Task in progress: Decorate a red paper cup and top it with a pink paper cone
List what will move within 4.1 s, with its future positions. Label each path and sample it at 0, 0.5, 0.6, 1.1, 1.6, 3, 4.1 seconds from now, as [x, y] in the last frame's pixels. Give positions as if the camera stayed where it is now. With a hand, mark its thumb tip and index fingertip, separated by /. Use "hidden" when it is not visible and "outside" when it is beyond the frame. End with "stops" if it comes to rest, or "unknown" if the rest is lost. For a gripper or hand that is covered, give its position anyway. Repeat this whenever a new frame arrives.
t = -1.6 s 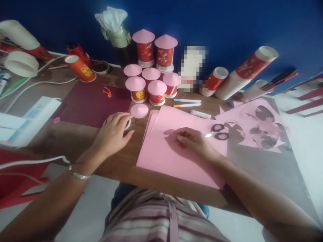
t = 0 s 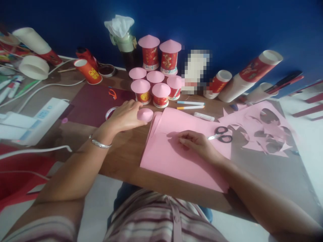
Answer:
pink paper cone: [145, 114] [144, 116] [144, 117] [142, 119] [142, 124] [168, 129] [169, 123]
left hand: [147, 121]/[143, 110] [144, 121]/[146, 110] [144, 122]/[144, 114] [142, 123]/[143, 114] [143, 127]/[143, 119] [176, 127]/[173, 122] [169, 118]/[167, 115]
right hand: [180, 139]/[175, 138] [180, 139]/[176, 138] [180, 139]/[175, 138] [180, 139]/[175, 138] [155, 125]/[153, 125] [173, 121]/[177, 129] [178, 119]/[177, 127]

